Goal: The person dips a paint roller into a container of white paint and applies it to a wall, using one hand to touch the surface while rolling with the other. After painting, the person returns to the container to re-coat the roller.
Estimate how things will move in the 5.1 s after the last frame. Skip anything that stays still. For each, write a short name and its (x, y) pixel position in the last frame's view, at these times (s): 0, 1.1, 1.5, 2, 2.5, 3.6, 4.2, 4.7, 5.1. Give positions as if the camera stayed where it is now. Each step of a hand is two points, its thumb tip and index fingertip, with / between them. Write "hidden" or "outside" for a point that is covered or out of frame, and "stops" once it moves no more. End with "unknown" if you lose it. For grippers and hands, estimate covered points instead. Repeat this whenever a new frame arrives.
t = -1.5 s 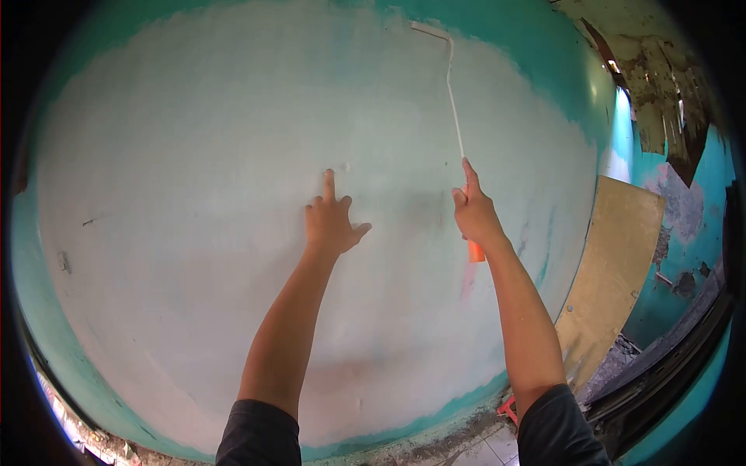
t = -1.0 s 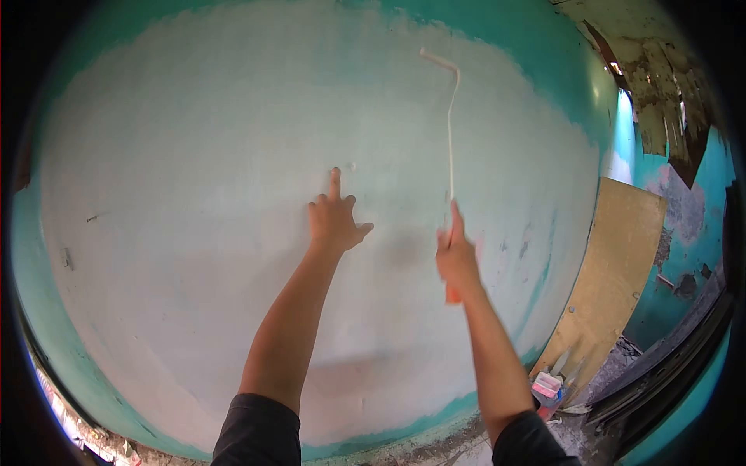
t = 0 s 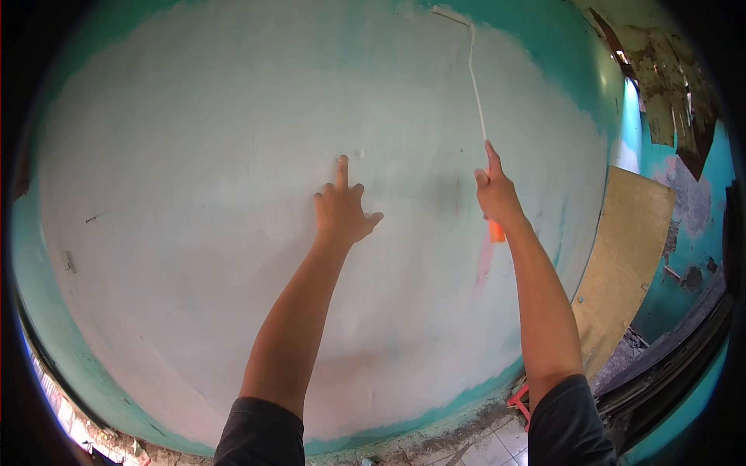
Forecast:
long-handled paint roller with orange grip: (480, 116) (460, 190) (483, 115) (468, 188) (474, 149) (466, 216) (470, 134) (468, 204) (472, 136)
left hand: (374, 216)/(354, 197) (379, 215)/(357, 199) (377, 216)/(357, 200) (378, 216)/(360, 198) (376, 217)/(361, 197) (377, 214)/(359, 202) (374, 208)/(357, 189) (374, 205)/(360, 173) (375, 206)/(362, 174)
right hand: (480, 173)/(489, 145) (445, 262)/(461, 233) (479, 172)/(490, 144) (456, 259)/(472, 231) (461, 212)/(477, 185) (453, 293)/(469, 264) (456, 194)/(472, 165) (457, 280)/(472, 252) (463, 200)/(478, 170)

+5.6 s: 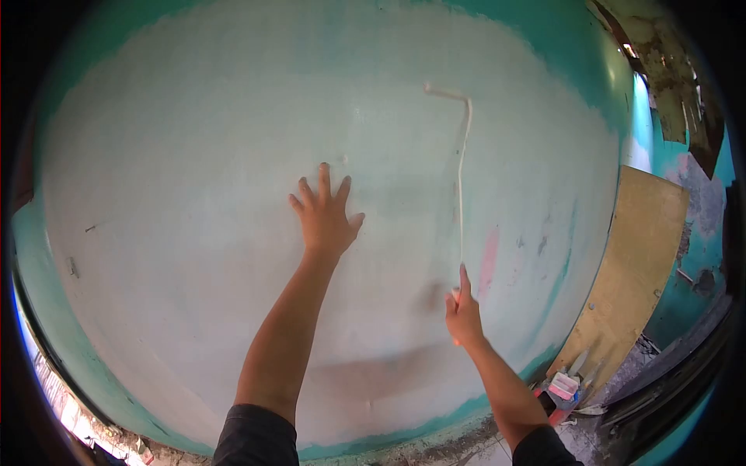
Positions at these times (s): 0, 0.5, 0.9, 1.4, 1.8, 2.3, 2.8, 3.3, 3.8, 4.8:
long-handled paint roller with orange grip: (460, 214) (470, 144) (435, 298) (429, 298) (438, 218) (396, 321) (391, 268) (392, 290) (394, 311) (403, 321)
left hand: (357, 216)/(344, 180) (362, 217)/(345, 179) (362, 218)/(346, 178) (323, 227)/(313, 185) (301, 240)/(289, 202) stops
right hand: (450, 299)/(466, 267) (462, 215)/(477, 178) (427, 387)/(442, 364) (421, 387)/(435, 366) (428, 305)/(446, 273) (400, 406)/(410, 386) (384, 364)/(399, 336) (378, 381)/(394, 357) (380, 399)/(396, 378) (393, 405)/(406, 385)

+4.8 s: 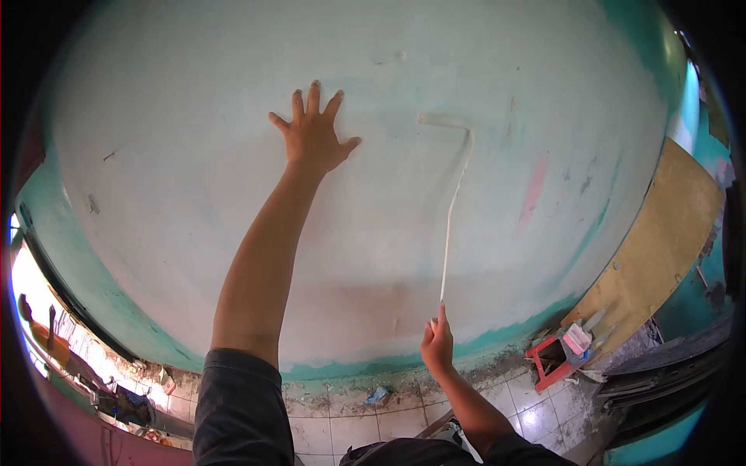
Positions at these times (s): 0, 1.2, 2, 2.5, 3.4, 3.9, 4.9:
long-handled paint roller with orange grip: (448, 233) (443, 210) (446, 211) (447, 204) (446, 204) (449, 192) (468, 257)
right hand: (428, 324)/(444, 302) (423, 310)/(440, 287) (426, 309)/(443, 286) (430, 305)/(446, 282) (429, 308)/(444, 281) (430, 296)/(447, 269) (446, 352)/(464, 331)

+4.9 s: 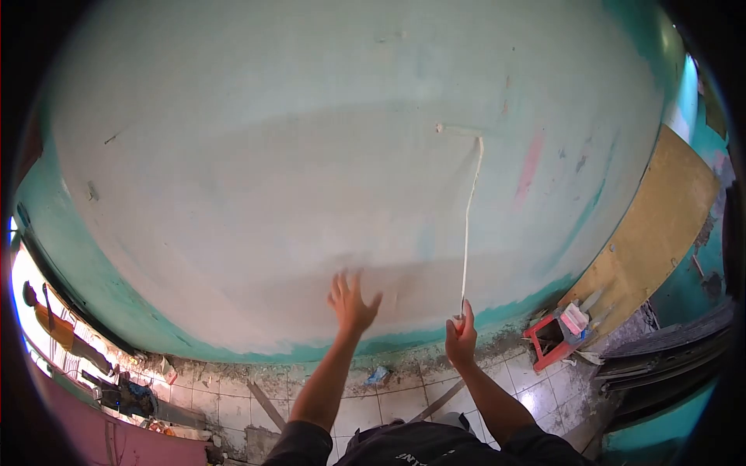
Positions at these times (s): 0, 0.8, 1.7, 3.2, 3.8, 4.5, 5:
long-handled paint roller with orange grip: (467, 227) (565, 270) (602, 324) (590, 341) (585, 337) (592, 337) (595, 335)
left hand: (378, 296)/(359, 271) (477, 358)/(462, 340) (534, 355)/(527, 340) (564, 321)/(556, 315) (565, 311)/(560, 312) (561, 329)/(560, 332) (567, 326)/(565, 331)
right hand: (449, 321)/(466, 300) (558, 342)/(562, 342) (606, 351)/(603, 361) (600, 355)/(602, 359) (589, 343)/(588, 346) (597, 340)/(595, 342) (601, 337)/(600, 339)

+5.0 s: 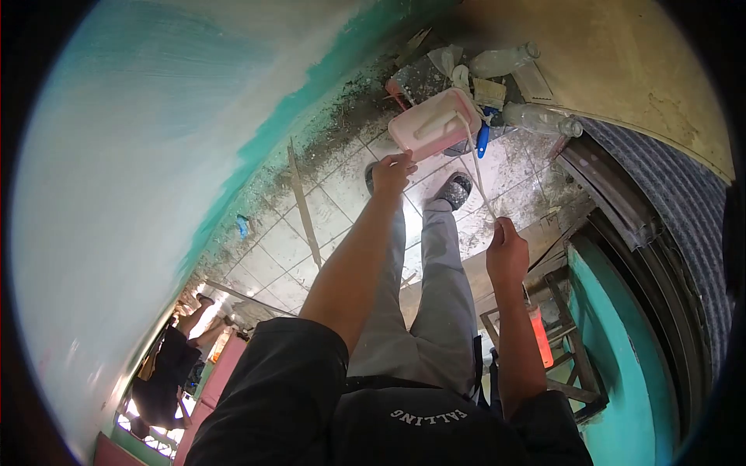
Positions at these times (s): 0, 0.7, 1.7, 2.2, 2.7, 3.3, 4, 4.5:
long-handled paint roller with orange grip: (487, 205) (489, 192) (498, 192) (499, 196) (484, 200) (486, 200) (491, 205) (499, 207)
right hand: (498, 224)/(498, 222) (496, 199)/(495, 199) (505, 198)/(502, 199) (509, 205)/(507, 211) (488, 200)/(488, 200) (492, 204)/(492, 205) (496, 213)/(496, 212) (503, 212)/(503, 213)

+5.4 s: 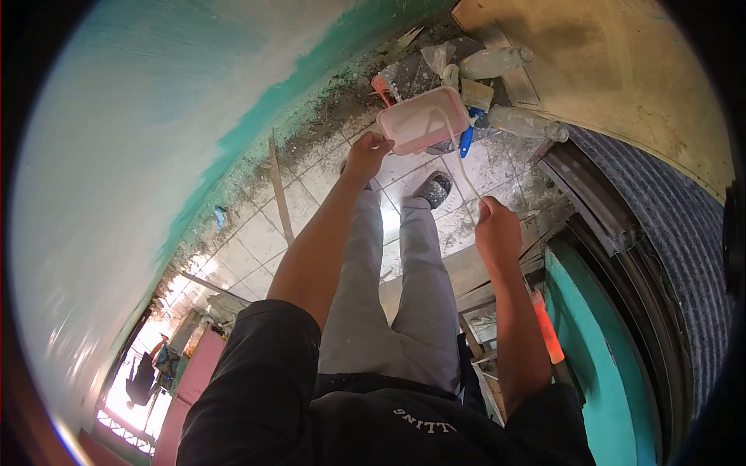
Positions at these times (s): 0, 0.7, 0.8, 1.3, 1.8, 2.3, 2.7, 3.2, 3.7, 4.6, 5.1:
long-handled paint roller with orange grip: (480, 200) (479, 202) (473, 196) (467, 194) (471, 200) (468, 207) (471, 210) (481, 217) (520, 265) (228, 435) (214, 456)
left hand: (391, 143)/(384, 146) (390, 143)/(383, 145) (391, 143)/(383, 144) (390, 142)/(382, 143) (389, 141)/(382, 142) (391, 142)/(381, 140) (388, 137)/(377, 140) (376, 157)/(365, 155) (404, 215)/(396, 207) (214, 431)/(235, 423) (170, 455)/(183, 446)
right hand: (484, 207)/(483, 204) (484, 210)/(482, 209) (479, 202)/(478, 201) (471, 198)/(470, 197) (476, 205)/(474, 205) (476, 219)/(475, 217) (479, 228)/(479, 222) (489, 239)/(488, 231) (527, 288)/(527, 278) (290, 457)/(286, 448) (281, 461)/(274, 455)

